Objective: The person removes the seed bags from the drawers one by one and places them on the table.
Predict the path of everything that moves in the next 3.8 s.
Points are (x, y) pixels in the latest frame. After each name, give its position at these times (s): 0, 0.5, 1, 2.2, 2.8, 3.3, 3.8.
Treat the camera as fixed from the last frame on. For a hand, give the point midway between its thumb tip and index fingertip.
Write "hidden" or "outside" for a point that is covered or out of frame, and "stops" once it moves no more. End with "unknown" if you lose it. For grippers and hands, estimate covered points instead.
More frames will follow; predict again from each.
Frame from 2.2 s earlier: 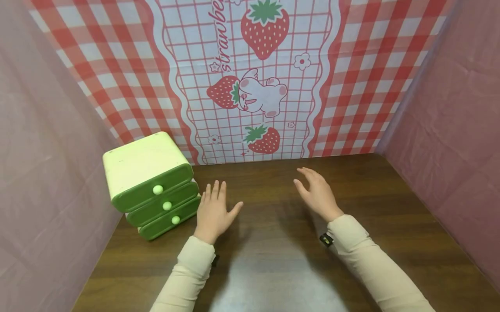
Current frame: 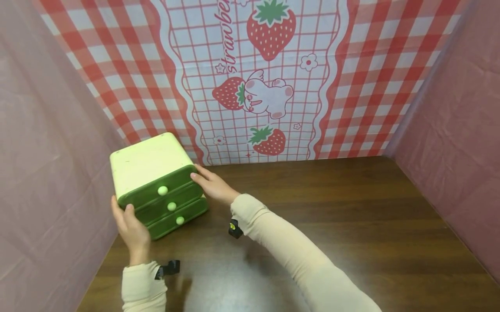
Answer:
green three-drawer mini cabinet: (158, 185) (167, 184) (187, 180) (242, 173) (263, 172) (273, 172) (274, 173)
green drawer with round knob: (161, 189) (169, 189) (190, 186) (243, 180) (263, 180) (273, 182) (275, 181)
left hand: (125, 200) (134, 198) (158, 191) (212, 181) (232, 180) (242, 180) (243, 180)
right hand: (198, 168) (207, 169) (229, 167) (285, 174) (308, 177) (318, 179) (320, 178)

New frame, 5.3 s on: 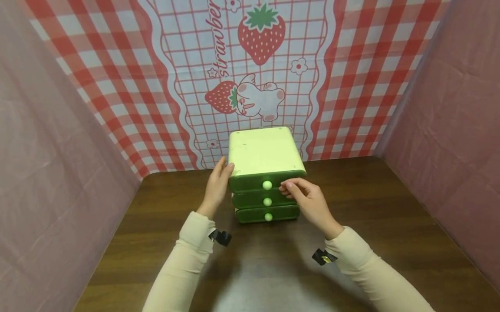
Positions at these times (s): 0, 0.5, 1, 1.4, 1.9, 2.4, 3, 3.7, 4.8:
green drawer with round knob: (267, 183) (267, 183) (267, 184) (268, 186) (270, 194) (273, 203) (275, 210) stops
right hand: (288, 185) (271, 188) (268, 186) (269, 190) (272, 203) (276, 220) (277, 236) (283, 244) (279, 191)

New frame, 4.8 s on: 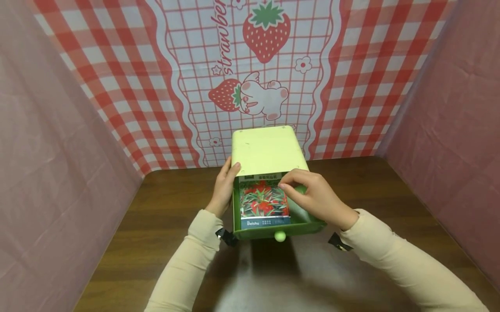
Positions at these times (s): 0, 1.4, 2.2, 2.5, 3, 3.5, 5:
red flower seed packet: (264, 201) (262, 202) (261, 201) (262, 202) (262, 201) (266, 198) (286, 210)
right hand: (283, 190) (271, 196) (282, 184) (284, 186) (281, 198) (284, 192) (309, 199)

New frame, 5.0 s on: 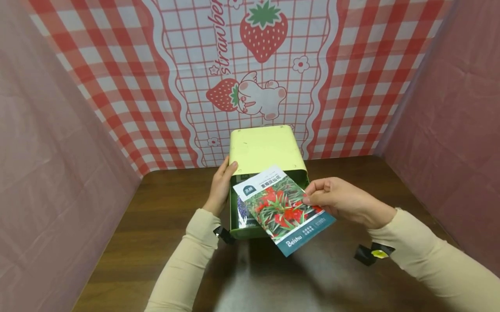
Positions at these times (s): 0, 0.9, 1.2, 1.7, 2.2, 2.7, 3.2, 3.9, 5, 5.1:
red flower seed packet: (283, 210) (324, 147) (323, 153) (317, 171) (315, 183) (315, 187) (316, 188) (314, 182) stops
right hand: (307, 199) (346, 150) (344, 155) (333, 172) (325, 186) (324, 192) (324, 191) (314, 157) (271, 194) (270, 195)

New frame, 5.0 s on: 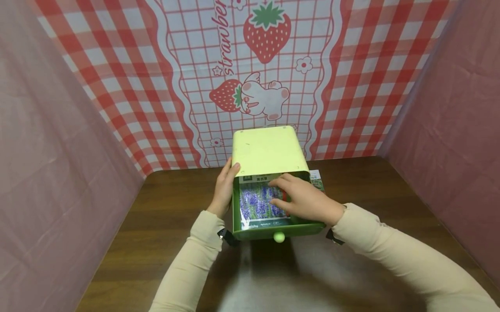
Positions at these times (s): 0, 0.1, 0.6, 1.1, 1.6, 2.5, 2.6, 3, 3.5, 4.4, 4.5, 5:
lavender seed packet: (263, 202) (263, 202) (262, 202) (260, 202) (259, 202) (260, 202) (260, 202) (260, 202) (262, 201) (271, 210) (273, 212) (281, 212)
right hand: (273, 194) (273, 196) (272, 200) (271, 203) (271, 203) (281, 180) (282, 181) (281, 189) (282, 190) (291, 198) (292, 200) (304, 199)

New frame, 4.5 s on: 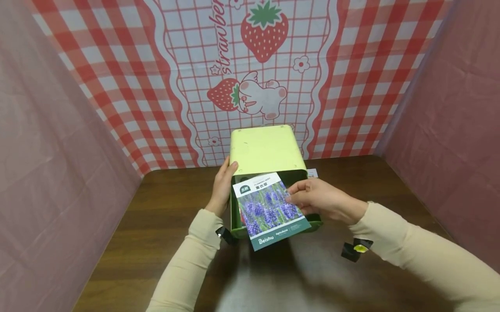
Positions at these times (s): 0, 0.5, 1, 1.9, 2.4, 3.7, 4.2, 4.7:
lavender seed packet: (270, 211) (279, 210) (304, 163) (338, 157) (344, 179) (333, 189) stops
right hand: (289, 199) (301, 197) (327, 157) (358, 155) (363, 176) (352, 191) (354, 192) (347, 165)

